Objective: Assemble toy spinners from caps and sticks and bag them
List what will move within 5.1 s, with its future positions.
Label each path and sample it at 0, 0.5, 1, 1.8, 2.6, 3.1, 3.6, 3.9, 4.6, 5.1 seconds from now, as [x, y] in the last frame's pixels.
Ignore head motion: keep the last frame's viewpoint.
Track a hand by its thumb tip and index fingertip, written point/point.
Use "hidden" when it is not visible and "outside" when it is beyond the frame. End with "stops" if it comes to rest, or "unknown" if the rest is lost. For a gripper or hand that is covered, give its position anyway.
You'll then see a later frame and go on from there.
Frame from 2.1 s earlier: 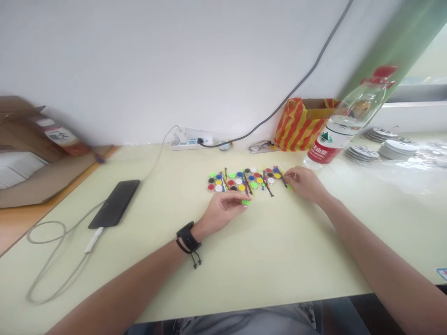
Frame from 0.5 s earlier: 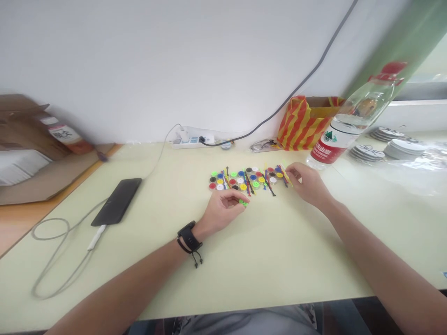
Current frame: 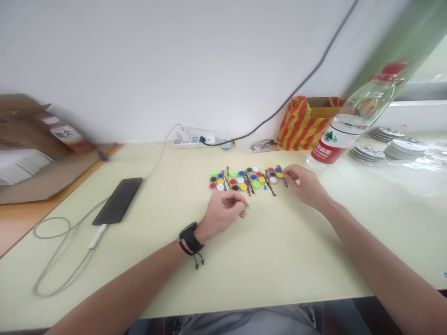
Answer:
green plastic cap: [245, 209] [249, 200] [246, 202] [244, 200] [247, 195] [237, 208] [236, 214] [237, 214] [241, 213] [243, 212]
green plastic stick: hidden hidden hidden hidden [276, 174] [246, 201] [240, 214] [248, 216] [246, 212] [243, 214]
left hand: [244, 206]/[248, 207] [248, 208]/[253, 199] [247, 205]/[251, 204] [244, 207]/[249, 202] [252, 200]/[252, 194] [241, 210]/[242, 208] [246, 219]/[252, 214] [245, 221]/[251, 217] [241, 220]/[243, 208] [241, 213]/[245, 206]
right hand: [286, 177]/[284, 178] [285, 178]/[281, 178] [284, 180]/[281, 180] [283, 181]/[280, 182] [279, 175]/[274, 175] [257, 205]/[254, 204] [249, 219]/[252, 214] [250, 217]/[255, 212] [253, 216]/[252, 211] [253, 209]/[251, 204]

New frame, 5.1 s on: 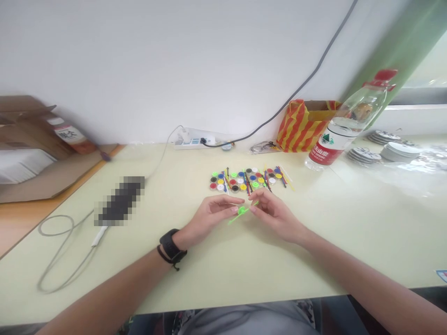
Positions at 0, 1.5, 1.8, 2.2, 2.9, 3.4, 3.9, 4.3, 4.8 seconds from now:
right hand: [252, 208]/[250, 203] [246, 215]/[245, 210] [251, 210]/[255, 178] [252, 209]/[259, 223] [248, 213]/[250, 209] [252, 212]/[250, 201] [248, 214]/[249, 205] [253, 212]/[250, 191] [248, 214]/[250, 211]

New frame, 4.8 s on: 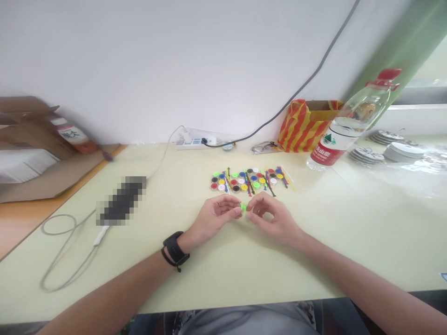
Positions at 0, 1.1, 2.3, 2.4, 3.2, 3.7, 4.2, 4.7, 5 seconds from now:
green plastic cap: [244, 207] [245, 210] [305, 177] [313, 180] hidden hidden hidden hidden hidden
green plastic stick: [244, 210] [243, 208] [300, 177] [307, 181] hidden hidden hidden hidden hidden
yellow plastic stick: [288, 176] [288, 176] [288, 176] [288, 176] [288, 176] [288, 176] [288, 177] [288, 156] [290, 162]
left hand: [243, 211]/[242, 205] [248, 219]/[249, 210] [244, 212]/[243, 211] [245, 213]/[244, 212] [239, 204]/[238, 210] [238, 205]/[238, 210] [240, 211]/[242, 215] [254, 207]/[251, 212] [251, 207]/[246, 211]
right hand: [249, 215]/[251, 211] [248, 215]/[246, 213] [318, 170]/[311, 169] [326, 173]/[318, 174] [292, 187]/[287, 182] [291, 185]/[289, 186] [294, 184]/[292, 184] [291, 164]/[289, 164] [292, 167]/[286, 164]

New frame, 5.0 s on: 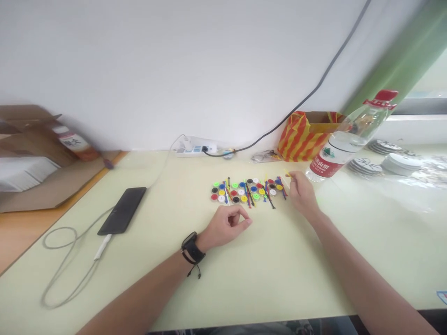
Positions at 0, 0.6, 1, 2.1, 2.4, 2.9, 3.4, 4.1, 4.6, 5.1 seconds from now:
yellow plastic stick: [290, 175] [281, 187] [282, 187] [257, 204] [251, 210] [244, 203] [238, 213] [245, 212] stops
yellow plastic cap: [279, 187] [279, 187] [280, 188] [254, 206] [245, 215] [242, 209] [244, 210] [244, 214] [245, 208] [245, 205]
left hand: [251, 222]/[246, 226] [246, 222]/[241, 225] [229, 221]/[226, 225] [251, 227]/[244, 213] [251, 223]/[248, 216] [248, 218]/[246, 208] [250, 216]/[250, 210] [251, 218]/[248, 215] [245, 209]/[244, 204] [244, 208]/[243, 203]
right hand: [291, 180]/[286, 177] [281, 191]/[279, 189] [281, 191]/[279, 190] [254, 208]/[256, 208] [246, 217]/[248, 216] [255, 208]/[243, 197] [249, 212]/[246, 207] [250, 211]/[248, 208] [256, 203]/[249, 194] [252, 208]/[260, 217]

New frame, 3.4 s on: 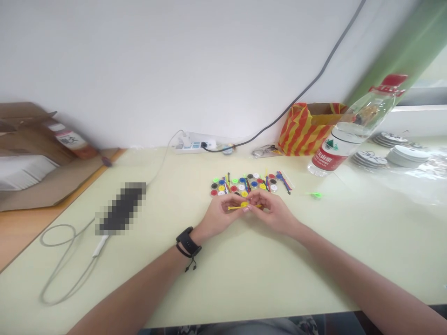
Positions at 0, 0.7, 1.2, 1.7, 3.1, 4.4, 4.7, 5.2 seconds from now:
yellow plastic stick: [237, 207] [245, 207] [246, 208] [247, 207] [246, 206] [247, 212] [250, 215] [289, 174]
left hand: [250, 211]/[250, 205] [250, 213]/[248, 209] [245, 203]/[244, 198] [244, 202]/[242, 197] [244, 202]/[244, 197] [246, 204]/[243, 202] [247, 206]/[243, 203] [248, 205]/[247, 199]
right hand: [249, 206]/[246, 201] [250, 205]/[248, 202] [256, 197]/[249, 189] [252, 201]/[260, 211] [250, 207]/[248, 201] [249, 207]/[245, 205] [249, 206]/[247, 205] [285, 172]/[287, 170]

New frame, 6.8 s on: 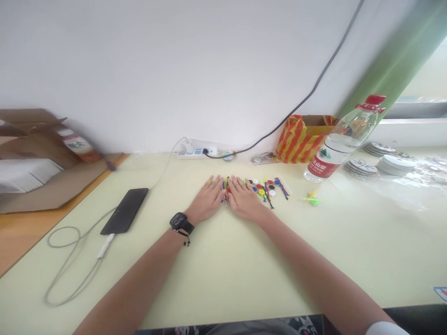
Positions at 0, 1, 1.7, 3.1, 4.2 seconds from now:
black plastic stick: [270, 200] hidden [267, 199] hidden [281, 189]
right hand: [228, 194]/[227, 180] [242, 189]/[246, 175] [265, 191]/[265, 178] [264, 194]/[265, 198] [285, 187]/[281, 186]

